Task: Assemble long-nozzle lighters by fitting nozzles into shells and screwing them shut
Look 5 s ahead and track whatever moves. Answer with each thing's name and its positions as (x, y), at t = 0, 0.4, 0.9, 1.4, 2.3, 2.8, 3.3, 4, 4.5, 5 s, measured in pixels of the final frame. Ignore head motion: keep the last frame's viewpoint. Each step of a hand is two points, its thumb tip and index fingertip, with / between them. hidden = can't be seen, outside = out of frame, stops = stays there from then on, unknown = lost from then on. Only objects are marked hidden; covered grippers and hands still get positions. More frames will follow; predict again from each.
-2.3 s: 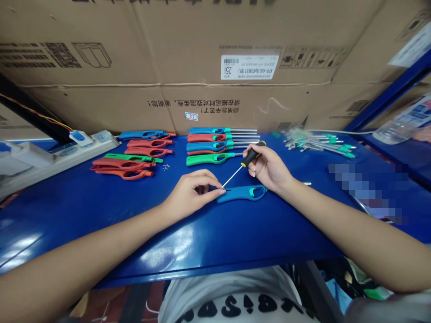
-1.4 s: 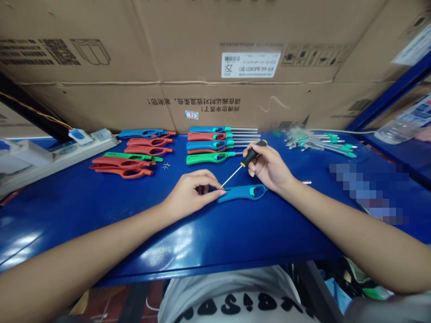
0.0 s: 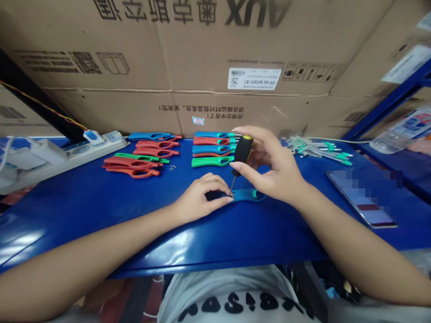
black and yellow screwdriver: (240, 158) (238, 160) (238, 162) (234, 164) (233, 167) (233, 168) (238, 166) (239, 168) (237, 165) (241, 166)
right hand: (234, 170)/(233, 133) (232, 172)/(232, 137) (232, 173)/(232, 139) (231, 177)/(228, 141) (226, 178)/(221, 145) (231, 175)/(222, 147) (236, 167)/(226, 138) (235, 170)/(226, 145) (247, 156)/(230, 134) (236, 168)/(226, 145)

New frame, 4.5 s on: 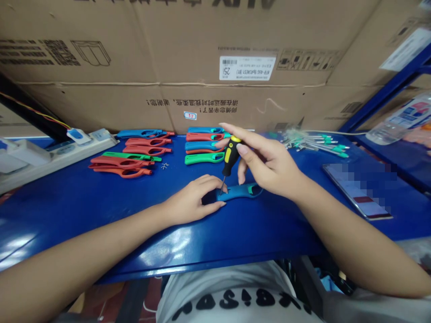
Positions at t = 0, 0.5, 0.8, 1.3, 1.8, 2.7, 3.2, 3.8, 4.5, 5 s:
right hand: (239, 151)/(220, 128) (227, 165)/(216, 140) (228, 166)/(218, 148) (230, 170)/(212, 151) (233, 162)/(219, 146) (237, 154)/(219, 135) (232, 160)/(219, 141) (229, 161)/(220, 146) (228, 163)/(218, 146) (235, 153)/(217, 138)

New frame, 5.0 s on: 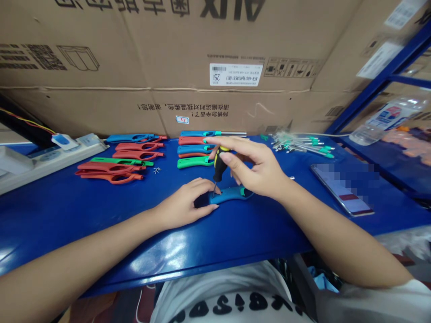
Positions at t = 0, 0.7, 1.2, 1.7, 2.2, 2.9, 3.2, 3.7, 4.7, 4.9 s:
black and yellow screwdriver: (220, 166) (224, 167) (222, 168) (222, 167) (220, 168) (219, 166) (219, 165) (220, 166) (213, 176) (211, 175)
blue long-nozzle lighter: (232, 194) (231, 194) (232, 194) (232, 194) (231, 194) (231, 194) (231, 194) (231, 194) (224, 198) (222, 198)
right hand: (224, 157)/(207, 143) (219, 166)/(210, 155) (222, 163)/(208, 151) (225, 161)/(209, 149) (220, 168)/(206, 149) (224, 165)/(201, 147) (224, 163)/(200, 146) (219, 169)/(202, 148) (210, 178)/(197, 168) (207, 175)/(194, 165)

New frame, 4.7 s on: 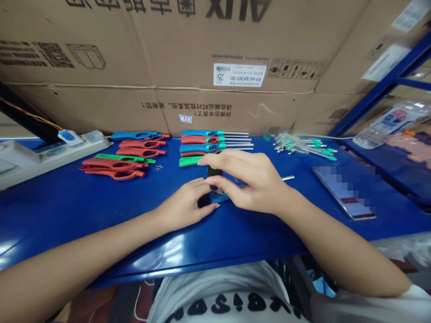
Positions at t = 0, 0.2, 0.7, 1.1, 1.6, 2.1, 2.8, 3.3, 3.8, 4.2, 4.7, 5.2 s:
black and yellow screwdriver: (214, 175) (214, 174) (290, 129) (277, 145) (266, 155) (263, 154) hidden hidden hidden (262, 151) stops
blue long-nozzle lighter: (224, 197) (222, 197) (225, 192) (206, 154) (207, 155) (206, 155) (203, 157) stops
red lighter shell half: (112, 163) (112, 163) (112, 163) (112, 163) (112, 163) (112, 163) (113, 166) (143, 167) (182, 167) (213, 196) (221, 185) (218, 184)
red lighter shell half: (112, 166) (112, 166) (112, 166) (112, 166) (112, 166) (112, 166) (114, 169) (144, 170) (183, 172) (213, 199) (221, 189) (218, 187)
left hand: (218, 204)/(221, 195) (217, 204)/(222, 194) (206, 200)/(214, 190) (191, 158)/(199, 151) (194, 160)/(201, 157) (195, 160)/(199, 152) (131, 163)/(124, 154) unknown
right hand: (211, 177)/(198, 166) (209, 174)/(195, 163) (280, 129)/(280, 125) (270, 148)/(267, 145) (261, 159)/(257, 153) (259, 158)/(253, 152) (260, 148)/(255, 153) (259, 149)/(253, 154) (238, 175)/(231, 168) (224, 197)/(219, 195) (244, 190)/(243, 185) (238, 188)/(237, 188)

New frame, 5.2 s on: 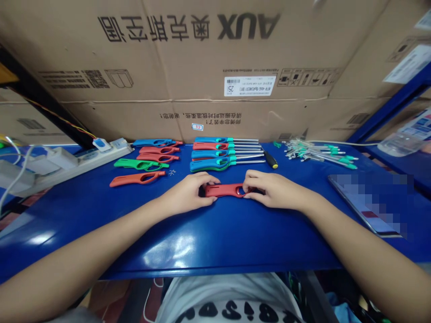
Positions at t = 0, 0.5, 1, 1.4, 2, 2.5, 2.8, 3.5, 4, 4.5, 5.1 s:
red lighter shell half: (226, 189) (234, 201) (236, 207) (236, 202) (220, 197) stops
red lighter shell half: (226, 193) (228, 185) (218, 182) stops
metal nozzle with teal tip and wire: hidden hidden hidden hidden (326, 143) (268, 148) (241, 177) (245, 193) (248, 193) (250, 197) (249, 198)
left hand: (215, 199)/(221, 185) (214, 192)/(219, 179) (227, 212)/(227, 195) (219, 209)/(222, 201) (202, 202)/(205, 197) (213, 205)/(216, 183) (211, 190)/(212, 175) (218, 191)/(220, 188) (215, 194)/(221, 192) (216, 196)/(224, 193) (215, 196)/(223, 195)
right hand: (247, 195)/(246, 194) (251, 188)/(255, 192) (283, 157)/(283, 156) (316, 161)/(316, 156) (317, 145)/(316, 144) (268, 153)/(268, 154) (241, 179)/(235, 176) (244, 194)/(244, 198) (246, 196)/(247, 196) (251, 197)/(250, 200) (249, 197)/(255, 204)

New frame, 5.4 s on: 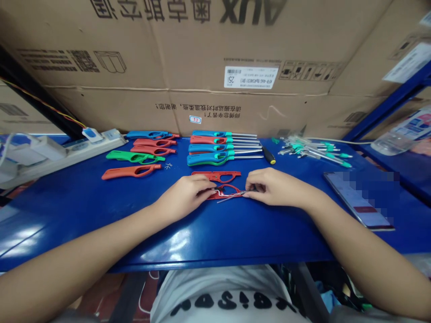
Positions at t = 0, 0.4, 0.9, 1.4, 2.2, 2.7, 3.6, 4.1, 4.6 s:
metal nozzle with teal tip and wire: (247, 192) (247, 192) (246, 193) (245, 194) (244, 198) (243, 197) (246, 196) (257, 192) (257, 192)
left hand: (215, 191)/(219, 190) (214, 193)/(217, 194) (215, 199)/(216, 192) (214, 200)/(216, 194) (221, 205)/(229, 196) (215, 200)/(222, 196) (215, 200)/(227, 200) (213, 201)/(226, 200) (212, 201)/(225, 200)
right hand: (245, 196)/(249, 196) (244, 196)/(250, 195) (243, 195)/(253, 195) (243, 193)/(250, 195) (233, 194)/(233, 198) (238, 199)/(238, 199) (242, 203)/(235, 205) (289, 155)/(284, 146) (289, 153)/(294, 146)

